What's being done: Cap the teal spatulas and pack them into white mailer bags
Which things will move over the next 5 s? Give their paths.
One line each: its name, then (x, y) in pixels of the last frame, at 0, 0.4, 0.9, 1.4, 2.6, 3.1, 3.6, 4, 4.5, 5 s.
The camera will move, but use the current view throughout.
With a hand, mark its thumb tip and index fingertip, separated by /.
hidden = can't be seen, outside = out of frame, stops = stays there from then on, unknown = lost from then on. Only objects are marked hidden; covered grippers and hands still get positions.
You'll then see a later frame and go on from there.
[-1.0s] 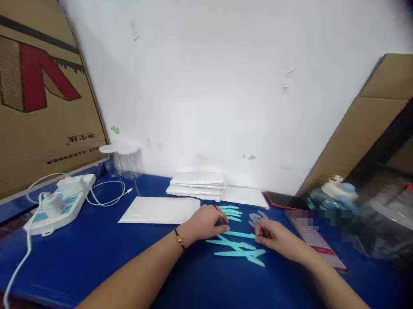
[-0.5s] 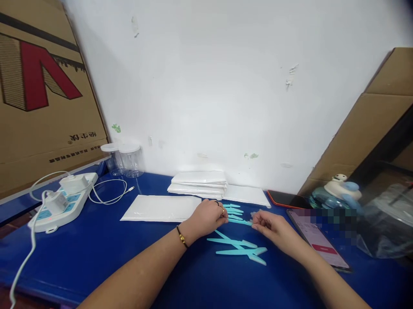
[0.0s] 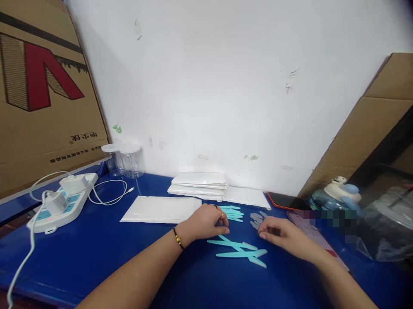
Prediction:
white bubble mailer: (163, 209) (163, 209) (163, 209) (163, 209) (163, 209) (163, 209) (163, 209) (163, 209) (161, 213) (153, 214)
teal spatula: (232, 244) (236, 237) (225, 216) hidden hidden hidden hidden hidden hidden hidden
teal spatula: (241, 251) (241, 251) (241, 251) (241, 251) (241, 251) (234, 230) (229, 215) hidden hidden hidden
teal spatula: (241, 254) (241, 254) (241, 254) (240, 245) (226, 214) hidden hidden hidden hidden hidden
clear plastic cap: (252, 248) (249, 239) (257, 223) hidden hidden hidden hidden hidden hidden hidden
clear plastic cap: (261, 252) (261, 252) (261, 252) (258, 249) (263, 218) hidden hidden hidden hidden hidden
clear plastic cap: (261, 264) (261, 264) (261, 264) (261, 264) (261, 264) (250, 231) (255, 223) hidden hidden hidden
left hand: (228, 233)/(226, 229) (229, 239)/(226, 238) (217, 215)/(219, 211) (225, 240)/(222, 237) (213, 208)/(214, 211) (226, 231)/(226, 225) (219, 213)/(218, 215) (215, 205)/(215, 199) (178, 229)/(185, 202) (164, 232)/(176, 209)
right hand: (260, 234)/(260, 237) (248, 241)/(250, 243) (262, 223)/(261, 225) (261, 251)/(263, 250) (264, 220)/(262, 222) (250, 232)/(248, 231) (258, 224)/(259, 228) (269, 215)/(266, 215) (262, 218)/(255, 212) (270, 216)/(263, 213)

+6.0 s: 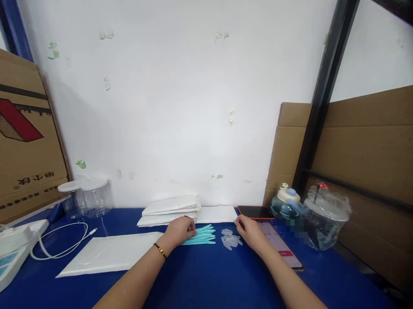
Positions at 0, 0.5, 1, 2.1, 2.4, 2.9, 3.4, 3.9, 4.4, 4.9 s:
teal spatula: (199, 237) (199, 253) (196, 252) (192, 258) stops
teal spatula: hidden hidden hidden (194, 242) (194, 245) (192, 249) (193, 250) (196, 253) (193, 251) (193, 251)
teal spatula: hidden hidden hidden hidden hidden hidden hidden hidden (198, 238) (199, 249)
clear plastic cap: (236, 222) (219, 244) (207, 248) (202, 257) stops
clear plastic cap: hidden hidden hidden (221, 249) (221, 250) (220, 252) (220, 254) (218, 258) stops
left hand: (195, 234)/(193, 232) (191, 251)/(192, 256) (191, 256)/(191, 260) (191, 245)/(190, 247) (191, 247)/(189, 251) (189, 255)/(188, 258) (189, 255)/(188, 258) (194, 255)/(193, 253) (191, 242)/(193, 241) (190, 247)/(190, 250)
right hand: (239, 223)/(236, 226) (227, 244)/(225, 246) (223, 255)/(220, 258) (228, 248)/(226, 251) (229, 251)/(226, 252) (227, 250)/(225, 255) (225, 253)/(225, 257) (225, 248)/(224, 252) (233, 244)/(230, 246) (231, 248)/(228, 249)

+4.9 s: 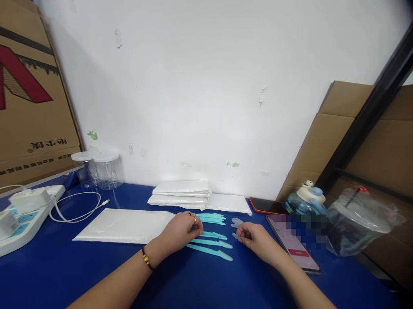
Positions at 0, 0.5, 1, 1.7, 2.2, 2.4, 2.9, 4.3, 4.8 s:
clear plastic cap: (236, 236) (232, 235) (230, 242) hidden hidden hidden hidden hidden hidden
clear plastic cap: hidden hidden hidden hidden (236, 231) (231, 234) (230, 234) stops
clear plastic cap: hidden hidden hidden hidden hidden hidden hidden (249, 232) (237, 220)
left hand: (201, 231)/(200, 234) (204, 231)/(202, 236) (205, 237)/(204, 243) (205, 227)/(205, 226) (199, 230)/(197, 232) (200, 231)/(198, 233) (201, 231)/(199, 233) (197, 219)/(195, 222) (204, 222)/(200, 231)
right hand: (242, 238)/(239, 239) (237, 235)/(235, 237) (235, 243)/(232, 245) (250, 226)/(247, 226) (241, 231)/(240, 236) (236, 233)/(236, 238) (236, 233)/(235, 238) (254, 233)/(252, 236) (244, 222)/(241, 226)

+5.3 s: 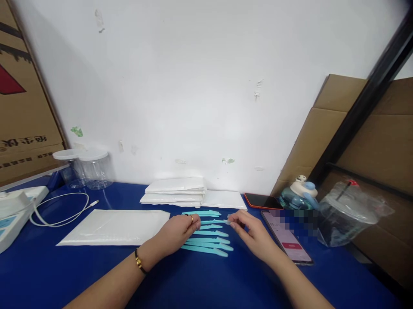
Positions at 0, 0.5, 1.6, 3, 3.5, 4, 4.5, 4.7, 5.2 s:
teal spatula: (210, 222) (207, 231) hidden hidden hidden hidden hidden hidden hidden
teal spatula: hidden hidden hidden (209, 217) (210, 220) (206, 232) hidden hidden hidden
clear plastic cap: hidden (235, 221) (222, 233) hidden hidden hidden hidden hidden hidden
clear plastic cap: hidden hidden hidden (233, 216) (226, 220) (223, 235) hidden hidden hidden
clear plastic cap: hidden hidden hidden hidden hidden (232, 218) (227, 225) (225, 224) (221, 233)
left hand: (201, 223)/(192, 233) (198, 227)/(198, 227) (198, 229)/(196, 231) (195, 216)/(194, 228) (197, 219)/(197, 232) (196, 228)/(196, 225) (193, 225)/(193, 229) (192, 223)/(192, 226) (197, 228)/(197, 231)
right hand: (233, 223)/(229, 226) (241, 219)/(237, 222) (227, 229)/(224, 233) (239, 217)/(239, 213) (232, 222)/(230, 219) (237, 219)/(233, 219) (233, 228)/(232, 229) (229, 227)/(229, 228) (224, 233)/(223, 234)

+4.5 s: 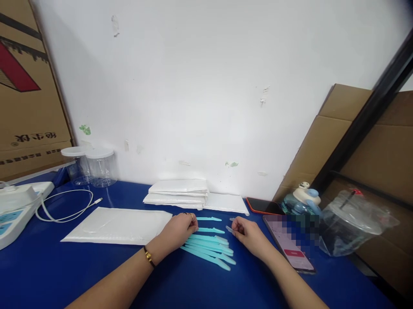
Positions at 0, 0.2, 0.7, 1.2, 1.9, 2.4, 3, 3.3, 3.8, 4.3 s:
white bubble mailer: (120, 226) (120, 226) (120, 226) (120, 226) (120, 226) (120, 226) (120, 226) (120, 232) (143, 223) (167, 253)
bunch of teal spatulas: hidden hidden hidden hidden (210, 247) (207, 245) (202, 253) (227, 231) (235, 225) (225, 188)
clear plastic cap: (230, 229) (228, 228) (223, 236) hidden hidden hidden hidden hidden hidden hidden
clear plastic cap: (232, 219) (232, 219) (232, 219) (233, 221) (226, 227) hidden hidden hidden hidden hidden
left hand: (195, 227)/(196, 231) (195, 225)/(195, 229) (200, 230)/(200, 233) (193, 223)/(193, 222) (193, 223)/(193, 225) (205, 245)/(202, 229) (197, 266)/(205, 233) (121, 264)/(150, 206) (150, 235)/(162, 214) (177, 232)/(209, 223)
right hand: (235, 232)/(234, 233) (232, 231)/(232, 232) (227, 236)/(226, 238) (237, 221)/(234, 222) (230, 227)/(227, 231) (211, 271)/(211, 223) (220, 258)/(210, 248) (223, 241)/(219, 225) (225, 232)/(224, 229) (247, 172)/(245, 177)

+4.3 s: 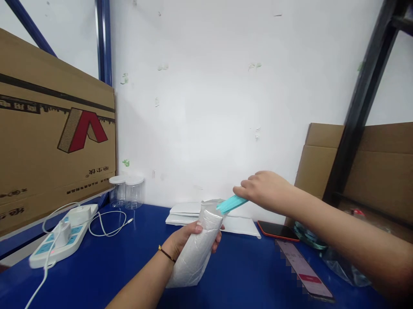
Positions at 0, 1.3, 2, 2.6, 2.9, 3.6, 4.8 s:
white bubble mailer: (197, 247) (196, 251) (204, 267) (230, 273) (264, 208) (253, 211) (238, 219)
left hand: (203, 232)/(224, 230) (194, 233)/(220, 223) (217, 225)/(218, 219) (222, 230)/(220, 224) (207, 219)/(207, 220) (209, 229)/(208, 229) (196, 206)/(196, 208)
right hand: (247, 192)/(246, 196) (210, 217)/(204, 199) (225, 235)/(228, 234) (245, 237)/(245, 235) (278, 202)/(277, 202) (269, 211)/(274, 213) (243, 216)/(239, 210)

